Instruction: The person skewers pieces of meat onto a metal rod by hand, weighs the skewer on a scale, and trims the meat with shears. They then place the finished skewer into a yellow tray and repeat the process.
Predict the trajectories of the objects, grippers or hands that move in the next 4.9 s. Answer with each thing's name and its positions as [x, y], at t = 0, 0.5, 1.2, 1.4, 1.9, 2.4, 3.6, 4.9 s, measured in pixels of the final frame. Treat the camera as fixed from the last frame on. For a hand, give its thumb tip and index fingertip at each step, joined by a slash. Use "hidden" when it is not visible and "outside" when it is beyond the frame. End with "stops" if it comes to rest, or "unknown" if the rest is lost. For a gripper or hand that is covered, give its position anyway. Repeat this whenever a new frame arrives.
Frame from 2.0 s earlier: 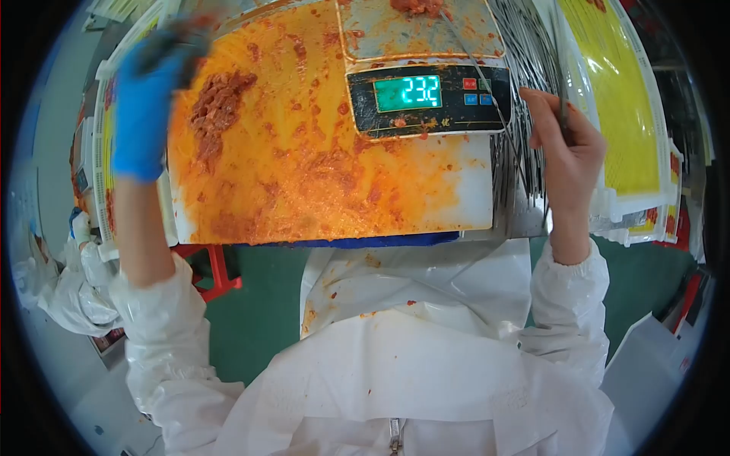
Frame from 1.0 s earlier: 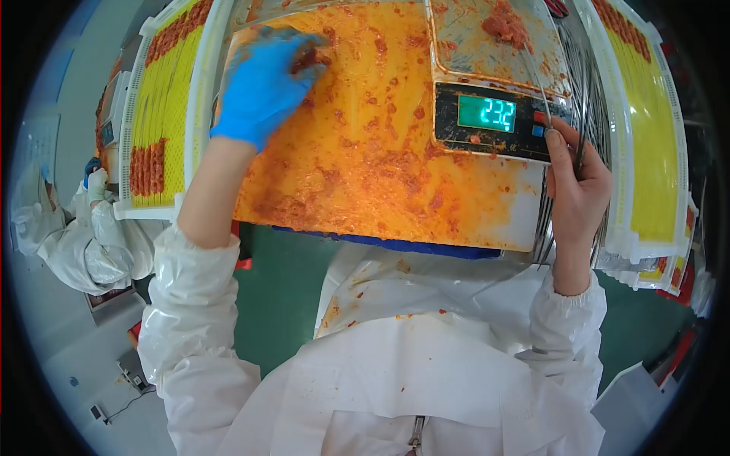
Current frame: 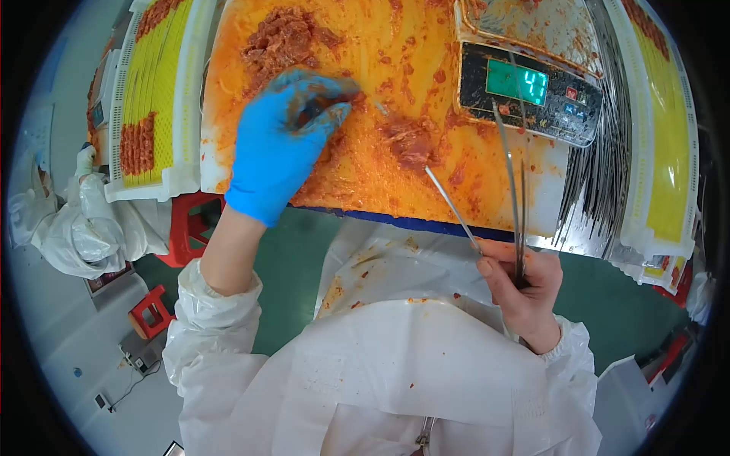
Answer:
metal skewer with meat: [427, 168] [410, 161] [386, 148] [391, 153] [599, 45] [590, 51] [579, 93] [405, 177]
bunch of bare metal skewers: [519, 217] [498, 200] [446, 181] [455, 179] [653, 148] [678, 158] [643, 170] [487, 201]
marinated meat chunk: hidden hidden hidden hidden outside [315, 45] hidden hidden
left hand: [336, 115]/[348, 86] [343, 108]/[359, 94] [337, 113]/[354, 96] [311, 94]/[318, 69] outside [315, 51]/[336, 31] [358, 103]/[379, 83] [324, 116]/[331, 97]
right hand: [484, 262]/[480, 245] [472, 259]/[469, 240] [443, 244]/[442, 225] [444, 244]/[444, 227] [621, 146]/[615, 131] [654, 158]/[642, 139] [592, 186]/[589, 163] [458, 248]/[452, 228]

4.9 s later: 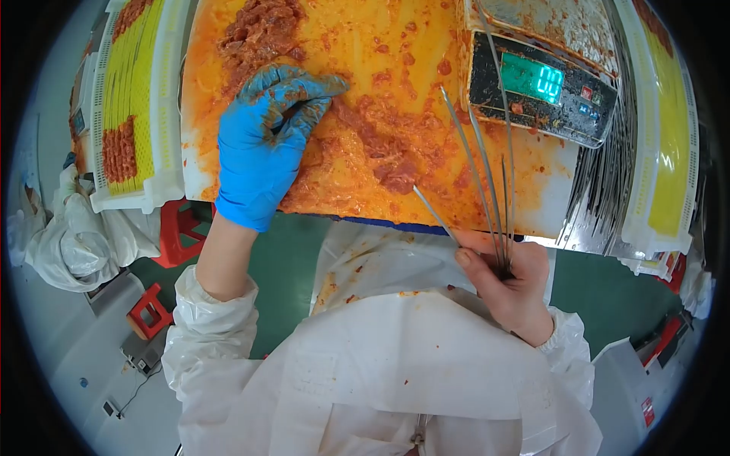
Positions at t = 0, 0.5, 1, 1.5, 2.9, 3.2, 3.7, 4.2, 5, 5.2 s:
metal skewer with meat: [408, 182] [407, 186] [408, 185] [384, 179] [382, 192] [408, 216] [370, 191] [344, 181] [351, 193] [376, 205]
bunch of bare metal skewers: [495, 205] [486, 211] [494, 228] [497, 200] [459, 196] [480, 220] [425, 193] [421, 193] [442, 203] [456, 213]
left hand: [314, 114]/[321, 93] [326, 117]/[341, 99] [330, 115]/[345, 96] [239, 105]/[284, 71] [303, 127]/[310, 106] [306, 130]/[310, 110] [298, 121]/[296, 96] [229, 50]/[301, 20] [233, 88]/[340, 41] [284, 94]/[378, 56]
right hand: [464, 255]/[457, 235] [460, 259]/[455, 237] [471, 278]/[469, 258] [460, 271]/[454, 247] [431, 258]/[432, 234] [453, 273]/[451, 252] [420, 256]/[418, 233] [410, 260]/[414, 236] [419, 275]/[415, 248] [426, 277]/[424, 250]

